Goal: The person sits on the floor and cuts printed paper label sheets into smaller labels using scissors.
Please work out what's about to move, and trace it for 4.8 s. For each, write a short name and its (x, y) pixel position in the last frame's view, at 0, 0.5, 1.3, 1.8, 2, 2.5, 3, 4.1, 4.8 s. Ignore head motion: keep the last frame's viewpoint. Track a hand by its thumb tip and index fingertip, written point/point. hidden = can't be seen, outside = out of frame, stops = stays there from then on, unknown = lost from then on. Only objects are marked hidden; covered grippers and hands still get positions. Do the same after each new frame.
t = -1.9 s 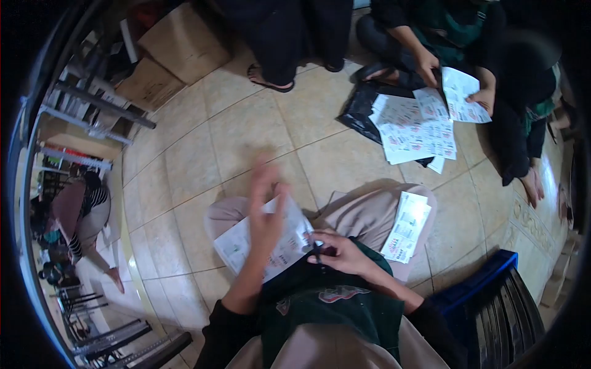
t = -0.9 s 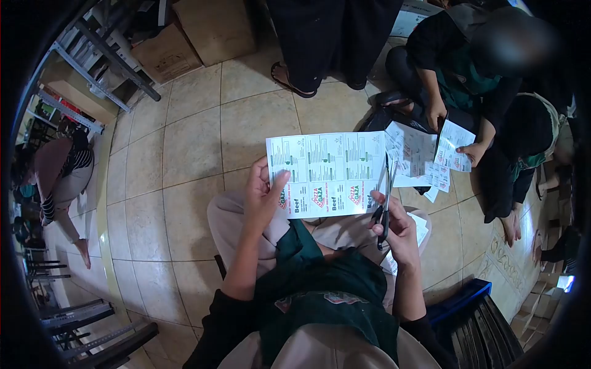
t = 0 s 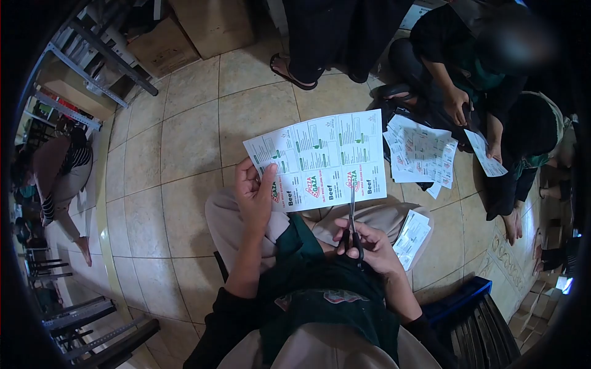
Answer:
black-handled scissors: (352, 226) (349, 227) (347, 228) (347, 229) (355, 231) (388, 258) (397, 276) (393, 281) (394, 282)
narrow printed label sheet: (319, 161) (320, 163) (319, 164) (320, 164) (334, 173) (382, 206) (397, 233) (396, 238) (396, 240)
left hand: (271, 167)/(260, 156) (273, 168)/(262, 158) (272, 169)/(259, 159) (274, 168)/(263, 159) (288, 172)/(278, 162) (346, 198)/(342, 188) (370, 221)/(367, 211) (370, 225)/(367, 216) (371, 228)/(369, 217)
right hand: (348, 255)/(340, 222) (346, 257)/(338, 223) (341, 255)/(337, 223) (340, 251)/(338, 222) (345, 250)/(346, 221) (376, 277)/(380, 252) (387, 289)/(389, 271) (385, 293)/(399, 267) (387, 290)/(393, 269)

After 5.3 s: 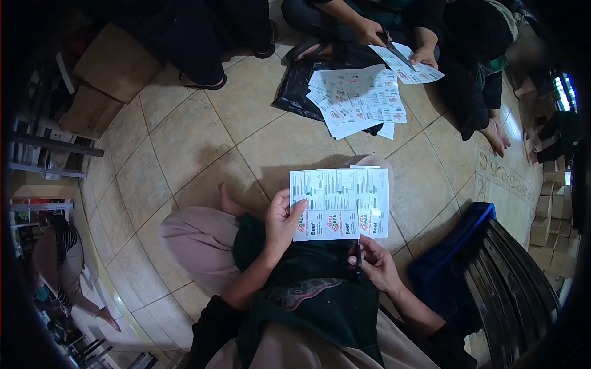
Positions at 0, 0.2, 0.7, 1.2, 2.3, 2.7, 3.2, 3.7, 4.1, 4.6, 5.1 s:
black-handled scissors: (357, 251) (359, 249) (362, 242) (361, 243) (362, 242) (363, 240) (362, 241) (362, 232) (327, 246) (318, 243) (317, 240)
narrow printed label sheet: (339, 204) (340, 205) (341, 211) (340, 211) (329, 217) (329, 222) (328, 221) (315, 202) (305, 179) (298, 178) (298, 179)
left hand: (305, 202)/(300, 192) (306, 204)/(301, 194) (308, 208)/(305, 198) (307, 208)/(304, 198) (308, 213)/(305, 204) (309, 217)/(306, 206) (308, 217)/(305, 206) (294, 202)/(289, 192) (280, 182)/(272, 172) stops
right hand: (351, 261)/(354, 235) (354, 258)/(355, 234) (355, 257)/(354, 234) (353, 256)/(351, 235) (355, 249)/(352, 231) (355, 247)/(353, 229) (355, 246)/(353, 227) (354, 252)/(350, 232) (323, 276)/(315, 248) (315, 267)/(306, 239) (315, 265)/(307, 238)

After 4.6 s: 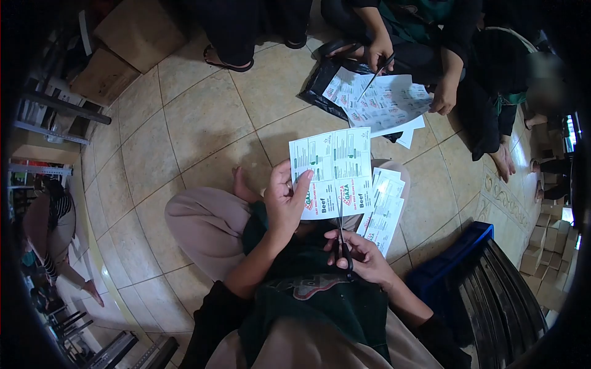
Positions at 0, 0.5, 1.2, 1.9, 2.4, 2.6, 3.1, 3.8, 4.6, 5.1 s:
black-handled scissors: (342, 240) (340, 238) (342, 237) (343, 239) (337, 237) (336, 236) (340, 238) (353, 248) (372, 253) (377, 243)
narrow printed label sheet: (331, 173) (331, 174) (335, 181) (338, 182) (329, 178) (328, 176) (330, 180) (351, 197) (366, 216) (362, 222)
left hand: (309, 174)/(301, 163) (308, 175)/(300, 163) (311, 178)/(303, 167) (314, 182)/(308, 172) (308, 180)/(301, 171) (307, 179)/(299, 170) (309, 182)/(301, 172) (333, 195)/(326, 183) (361, 214)/(357, 205) (362, 219)/(358, 209)
right hand: (336, 264)/(329, 235) (336, 262)/(330, 235) (334, 259)/(330, 229) (335, 253)/(332, 228) (333, 245)/(348, 215) (332, 244)/(366, 202) (333, 243)/(341, 205) (344, 258)/(353, 226) (363, 256)/(369, 234) (369, 251)/(373, 227)

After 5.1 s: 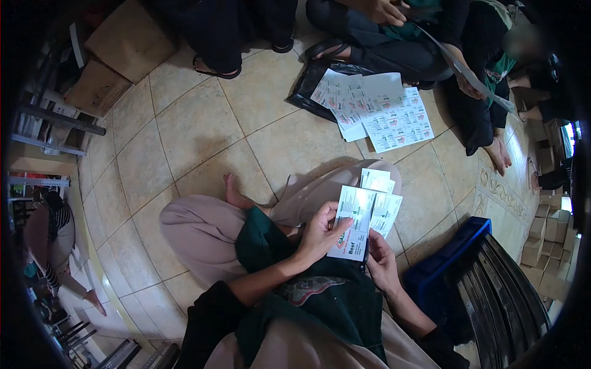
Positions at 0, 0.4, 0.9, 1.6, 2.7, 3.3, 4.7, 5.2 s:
black-handled scissors: (368, 244) (366, 245) (366, 245) (400, 229) (390, 200) (433, 166) hidden hidden
narrow printed label sheet: (352, 223) (351, 223) (350, 225) (367, 215) (347, 192) hidden hidden hidden
stack of cut paper labels: (381, 199) (381, 199) (381, 199) (381, 199) (347, 176) hidden hidden hidden
large printed label sheet: hidden hidden hidden hidden hidden (349, 113) (216, 120) (244, 124)
left hand: (351, 221)/(347, 210) (350, 221)/(346, 211) (348, 221)/(345, 214) (363, 213)/(360, 216) (338, 185)/(331, 169) (337, 104)/(327, 99) (216, 170)/(219, 161) (224, 175)/(225, 162)
right hand: (360, 252)/(364, 228) (359, 252)/(362, 229) (359, 245)/(362, 225) (392, 238)/(393, 224) (381, 208)/(393, 190) (417, 165)/(428, 166) (260, 178)/(258, 164) (307, 166)/(309, 155)

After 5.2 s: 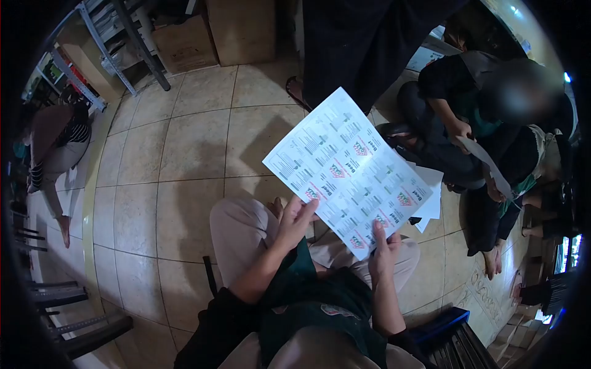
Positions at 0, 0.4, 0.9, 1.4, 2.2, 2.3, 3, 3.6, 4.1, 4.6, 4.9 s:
black-handled scissors: hidden hidden (355, 254) (344, 243) stops
large printed label sheet: (347, 172) (361, 189) (334, 155) (334, 158) (335, 159) (335, 159) (336, 161) (334, 161) (335, 161) (343, 165) (342, 166)
left hand: (313, 202)/(314, 191) (295, 187)/(299, 180) (277, 174)/(280, 170) (278, 175)/(280, 174) (279, 177)/(282, 175) unknown
right hand: (380, 224)/(381, 216) (403, 222)/(404, 214) (351, 267)/(352, 244) (334, 267)/(333, 232) (332, 263)/(333, 230) stops

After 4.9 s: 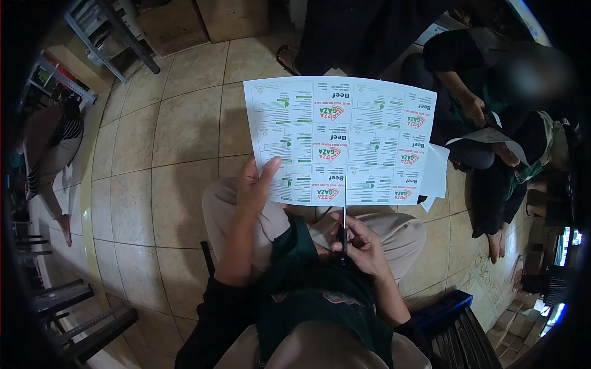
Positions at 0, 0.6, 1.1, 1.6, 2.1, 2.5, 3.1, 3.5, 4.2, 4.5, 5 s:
black-handled scissors: (344, 224) (349, 221) (349, 219) (352, 217) (356, 213) (355, 213) (357, 207) (361, 204) (365, 200) (364, 202) (371, 196)
large printed label sheet: (343, 141) (346, 143) (344, 143) (351, 149) (356, 153) (354, 153) (360, 158) (363, 162) (352, 163) (358, 165) (368, 170)
left hand: (276, 159)/(279, 155) (278, 161)/(282, 155) (279, 161)/(282, 155) (284, 166)/(287, 159) (288, 170)/(292, 161) (287, 170)/(291, 161) (291, 173)/(295, 165) (293, 176)/(297, 167) (295, 179)/(301, 170) unknown
right hand: (333, 248)/(335, 214) (337, 246)/(353, 197) (338, 243)/(348, 203) (339, 240)/(349, 199) (342, 236)/(354, 196) (342, 233)/(354, 195) (341, 229)/(356, 191) (344, 225)/(359, 186) (347, 220)/(359, 185) (346, 219)/(359, 185) (350, 218)/(364, 184)

